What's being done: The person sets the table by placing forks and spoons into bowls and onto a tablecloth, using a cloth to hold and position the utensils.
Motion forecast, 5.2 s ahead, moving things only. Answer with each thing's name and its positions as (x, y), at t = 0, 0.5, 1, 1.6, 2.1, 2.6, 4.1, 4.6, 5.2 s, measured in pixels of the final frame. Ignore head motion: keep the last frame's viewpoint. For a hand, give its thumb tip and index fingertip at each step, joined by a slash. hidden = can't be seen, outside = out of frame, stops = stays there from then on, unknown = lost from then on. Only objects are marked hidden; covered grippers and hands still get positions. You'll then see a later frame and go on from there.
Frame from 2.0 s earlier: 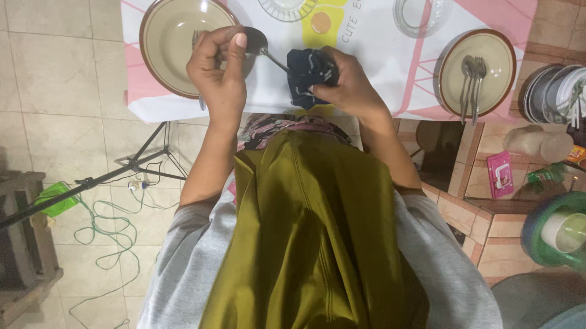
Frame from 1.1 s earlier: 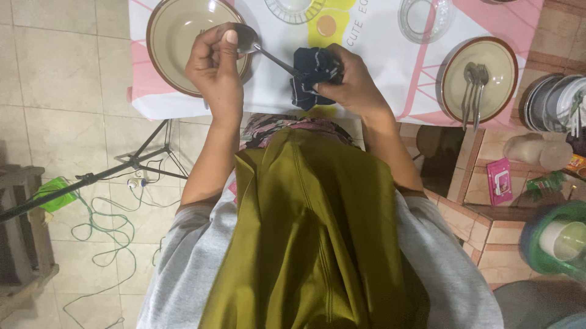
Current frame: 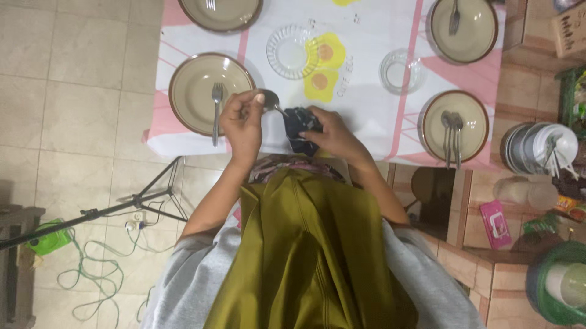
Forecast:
metal spoon: (283, 112) (296, 114) (291, 115) (302, 116) (297, 118) (300, 120) (299, 120) (287, 114) (284, 114)
dark plaid cloth: (302, 130) (302, 128) (309, 129) (320, 128) stops
left hand: (260, 98)/(260, 95) (284, 111)/(287, 102) (287, 116)/(286, 110) (284, 107)/(283, 99) (276, 103)/(279, 96) (280, 107)/(281, 100) (280, 113)/(283, 107) (266, 105)/(266, 97) (263, 103)/(262, 95)
right hand: (299, 135)/(297, 118) (302, 133)/(304, 119) (307, 133)/(305, 120) (317, 129)/(316, 118) (315, 134)/(312, 117) (317, 132)/(318, 119) stops

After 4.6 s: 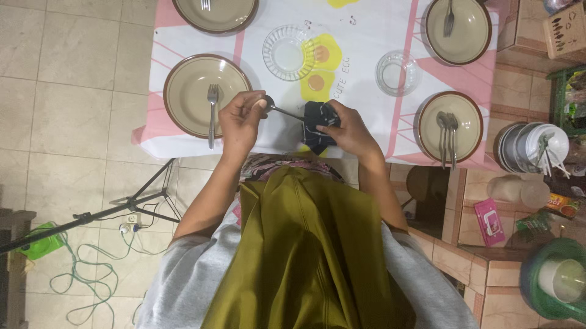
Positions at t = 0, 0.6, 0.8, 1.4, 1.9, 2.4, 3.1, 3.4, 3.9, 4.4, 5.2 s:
dark plaid cloth: (320, 125) (317, 127) (319, 128) (314, 128) (310, 132) (310, 130) (299, 131) (312, 130) (301, 131) (310, 128) (313, 130)
left hand: (263, 102)/(263, 94) (260, 101)/(259, 92) (256, 100)/(255, 92) (262, 100)/(261, 92) (275, 108)/(276, 104) (257, 102)/(257, 94) (273, 113)/(274, 105) (257, 101)/(257, 94) (283, 118)/(284, 111) (255, 100)/(255, 93) (257, 101)/(256, 94)
right hand: (316, 127)/(317, 112) (315, 128)/(314, 112) (318, 131)/(317, 117) (312, 129)/(311, 111) (306, 133)/(307, 118) (308, 132)/(306, 117) (295, 134)/(296, 120) (309, 130)/(310, 114) (296, 132)/(297, 116) (307, 129)/(305, 114) (309, 130)/(308, 112)

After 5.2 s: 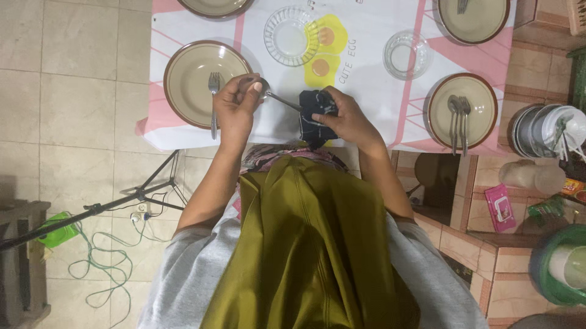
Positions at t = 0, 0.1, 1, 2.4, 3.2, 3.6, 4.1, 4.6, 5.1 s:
metal spoon: (280, 100) (283, 99) (291, 106) (280, 102) (281, 103) (294, 107) (279, 100) (285, 103) (274, 92)
left hand: (257, 86)/(257, 79) (260, 86)/(261, 78) (281, 97)/(283, 90) (258, 86)/(257, 77) (260, 88)/(259, 79) (293, 106)/(293, 99) (259, 84)/(258, 78) (265, 87)/(265, 80) (278, 90)/(286, 92)

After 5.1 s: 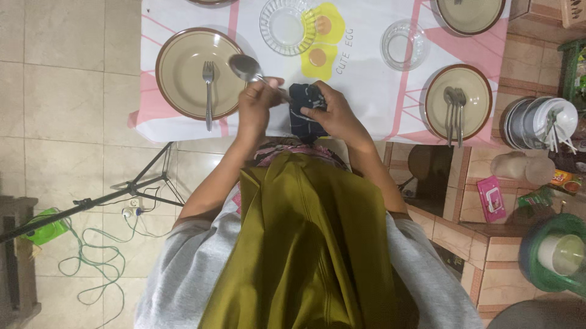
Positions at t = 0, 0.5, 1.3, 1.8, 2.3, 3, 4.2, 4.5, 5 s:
metal spoon: (270, 84) (235, 80) (217, 91) (225, 82) (225, 83) (220, 65) (212, 60) (222, 69) (222, 69)
dark plaid cloth: (308, 111) (323, 86) (328, 88) (340, 84) stops
left hand: (274, 81)/(282, 84) (240, 75)/(234, 64) (222, 90)/(214, 76) (232, 87)/(221, 70) (232, 83)/(222, 66) (225, 83)/(221, 71) (207, 71)/(204, 63) (201, 73)/(197, 64) (253, 93)/(243, 66)
right hand: (303, 111)/(304, 96) (324, 77)/(331, 69) (340, 80)/(362, 55) (248, 115)/(251, 102) (245, 117)/(246, 107) (233, 96)/(234, 94) (226, 95)/(230, 82) (233, 93)/(236, 82) (264, 96)/(267, 82)

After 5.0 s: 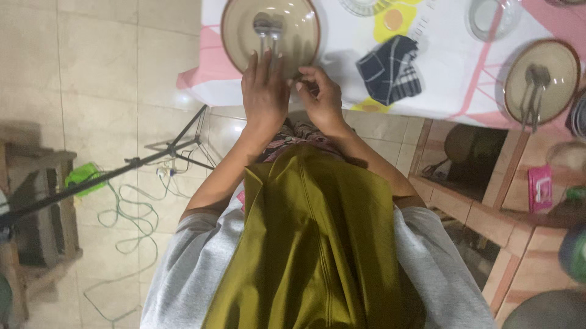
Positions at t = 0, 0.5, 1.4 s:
left hand: (288, 84)/(279, 54) (360, 124)/(365, 90) (443, 178)/(470, 153)
right hand: (299, 85)/(303, 70) (371, 117)/(387, 96) (469, 171)/(485, 158)

